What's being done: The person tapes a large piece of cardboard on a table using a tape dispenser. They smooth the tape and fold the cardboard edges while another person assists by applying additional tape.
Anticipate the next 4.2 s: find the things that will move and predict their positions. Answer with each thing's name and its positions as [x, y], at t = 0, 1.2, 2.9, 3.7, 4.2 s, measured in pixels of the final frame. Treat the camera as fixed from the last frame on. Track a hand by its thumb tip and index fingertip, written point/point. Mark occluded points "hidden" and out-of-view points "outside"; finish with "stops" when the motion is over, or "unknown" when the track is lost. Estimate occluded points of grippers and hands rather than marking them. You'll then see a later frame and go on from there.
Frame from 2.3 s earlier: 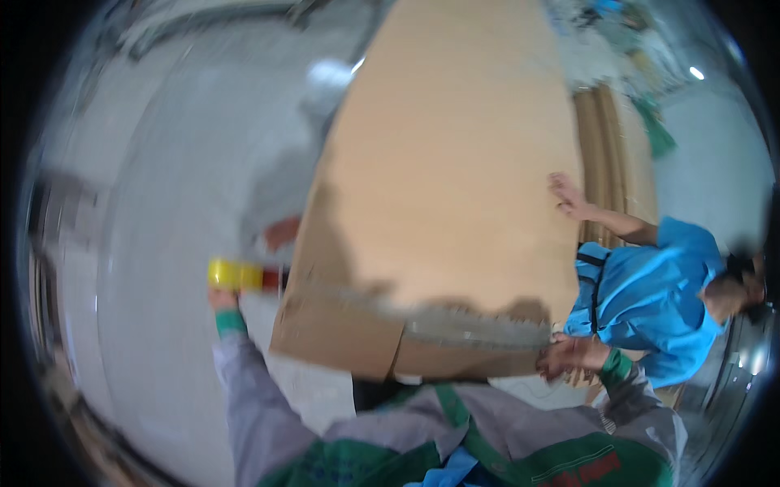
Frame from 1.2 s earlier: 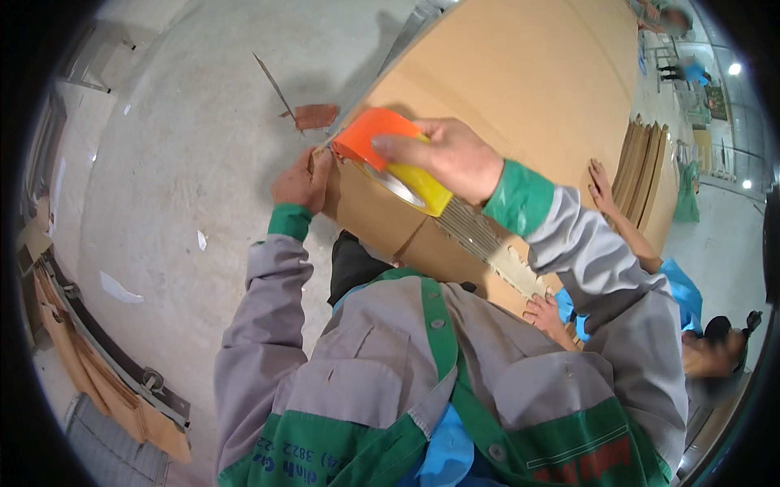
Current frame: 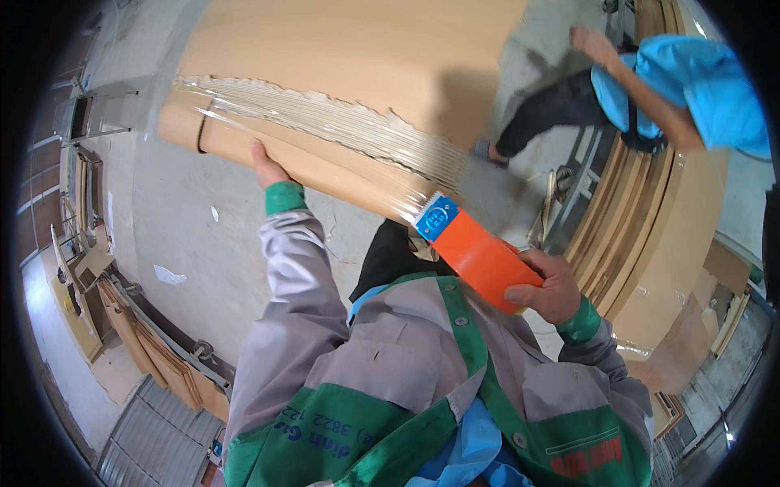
orange tape dispenser with yellow roll: [481, 258] [482, 224] [595, 170] [626, 42] [630, 0]
left hand: [254, 143]/[270, 134] [440, 204]/[394, 171] [374, 196]/[376, 186] [486, 47]/[442, 14] outside
right hand: [505, 296]/[504, 271] [508, 240]/[497, 229] [606, 174]/[601, 178] [643, 41]/[638, 51] outside/[638, 6]

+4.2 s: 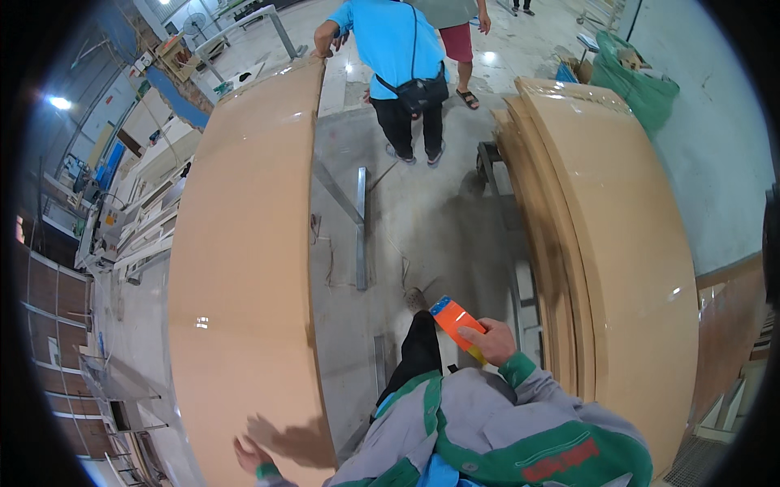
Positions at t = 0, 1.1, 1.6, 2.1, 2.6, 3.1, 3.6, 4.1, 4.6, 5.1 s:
orange tape dispenser with yellow roll: [459, 326] [285, 103] [261, 112] stops
left hand: [248, 433]/[238, 436] [284, 161]/[266, 162] [281, 169]/[260, 172] [267, 88]/[267, 93] [318, 64]/[313, 73] [314, 69]/[311, 74] [321, 69]/[321, 66] [326, 71]/[323, 71] [327, 71]/[308, 68] [323, 71]/[304, 67]
right hand: [463, 331]/[470, 332] [295, 95]/[295, 95] [271, 99]/[266, 93] [352, 91]/[355, 96] [412, 105]/[424, 113] [394, 97]/[397, 105] [400, 103]/[400, 112] [416, 95]/[418, 104] [412, 69]/[415, 75] [437, 90]/[439, 91]

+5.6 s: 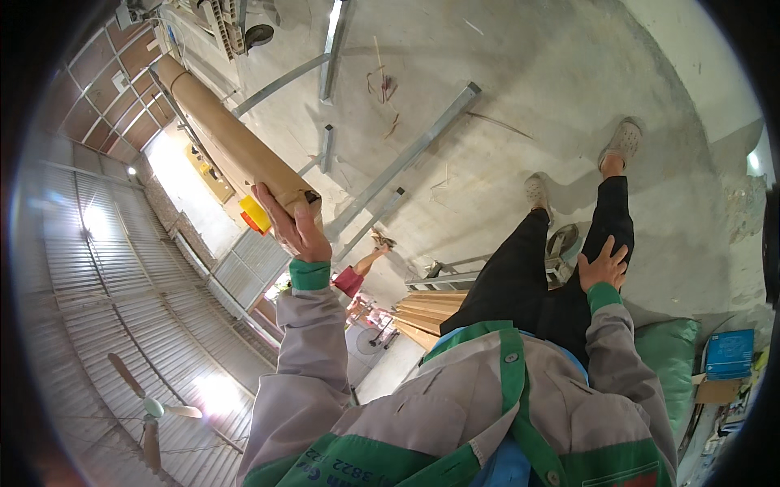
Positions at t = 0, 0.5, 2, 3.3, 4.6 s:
left hand: [303, 200]/[259, 184] [327, 173]/[278, 163] [338, 366]/[336, 350] unknown
right hand: [584, 260]/[615, 237] [635, 248]/[645, 239] [399, 362]/[366, 350] outside unknown

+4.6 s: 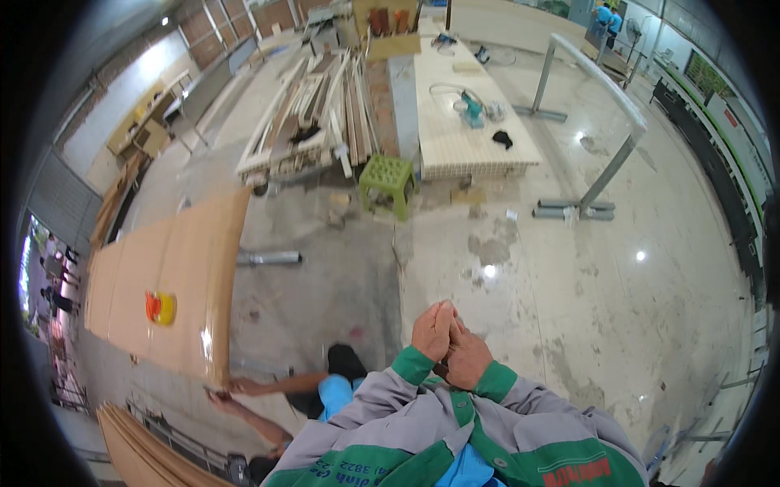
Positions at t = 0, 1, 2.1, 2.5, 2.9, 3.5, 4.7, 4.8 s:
left hand: [444, 304]/[451, 316] [485, 103]/[491, 121] [624, 183]/[627, 202] [685, 234]/[680, 257] [709, 323]/[690, 346] [687, 422]/[682, 422] unknown
right hand: [433, 366]/[430, 333] [478, 138]/[479, 120] [637, 169]/[641, 175] [697, 194]/[709, 225] [686, 284]/[696, 311] [668, 431]/[671, 450] unknown

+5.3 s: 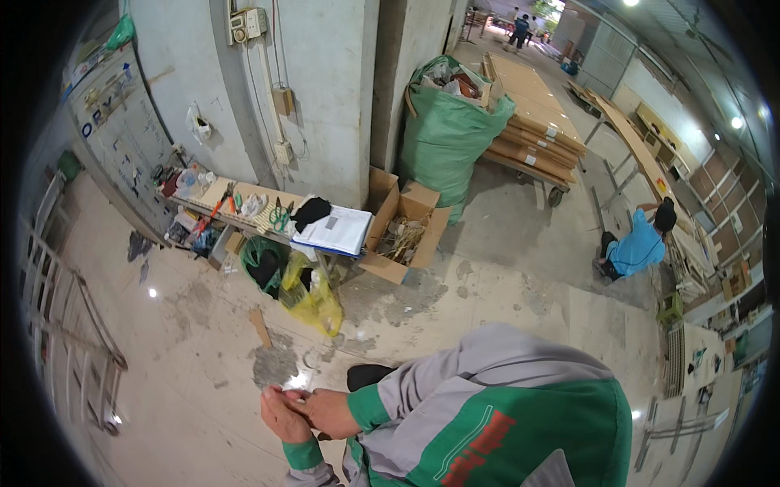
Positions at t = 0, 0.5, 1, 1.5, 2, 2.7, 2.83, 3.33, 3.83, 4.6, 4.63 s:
cream masking tape roll: hidden hidden [190, 167] [190, 167] [200, 175] [109, 182] [101, 189] [81, 190] [73, 193] [72, 207] [73, 207]
left hand: [265, 395]/[281, 393] [132, 342]/[142, 346] [102, 277]/[109, 279] [101, 235]/[110, 239] [112, 289]/[114, 297] [105, 195]/[107, 187] [99, 198]/[102, 190] [80, 196]/[84, 188] [71, 197]/[75, 192] [76, 212]/[77, 212] [76, 213]/[77, 213]
right hand: [321, 432]/[286, 405] [176, 376]/[165, 368] [121, 296]/[120, 293] [114, 222]/[115, 221] [199, 174]/[205, 172] [116, 178]/[116, 182] [108, 182]/[107, 186] [82, 192]/[86, 190] [75, 191]/[77, 195] [75, 200]/[75, 198] [75, 200]/[75, 199]

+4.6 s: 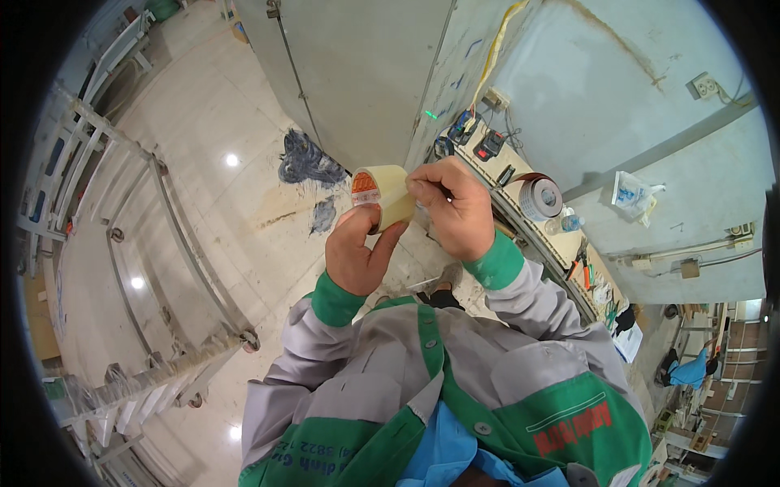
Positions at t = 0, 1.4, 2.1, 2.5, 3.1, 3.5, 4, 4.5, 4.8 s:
cream masking tape roll: [381, 197] [437, 218] [454, 232] [456, 225] [451, 227] [448, 224] [457, 227] [469, 234] [470, 249]
left hand: [401, 229]/[388, 218] [428, 219]/[460, 178] [444, 215]/[506, 183] [446, 216]/[506, 172] [434, 220]/[491, 171] [437, 226]/[486, 165] [441, 239]/[443, 223] [442, 235]/[463, 206] [462, 261]/[475, 214]
right hand: [416, 187]/[414, 180] [493, 210]/[455, 220] [471, 214]/[449, 216] [478, 214]/[459, 216] [471, 217]/[459, 236] [457, 237]/[459, 229] [472, 229]/[465, 209] [480, 236]/[473, 207] [487, 243]/[480, 203]

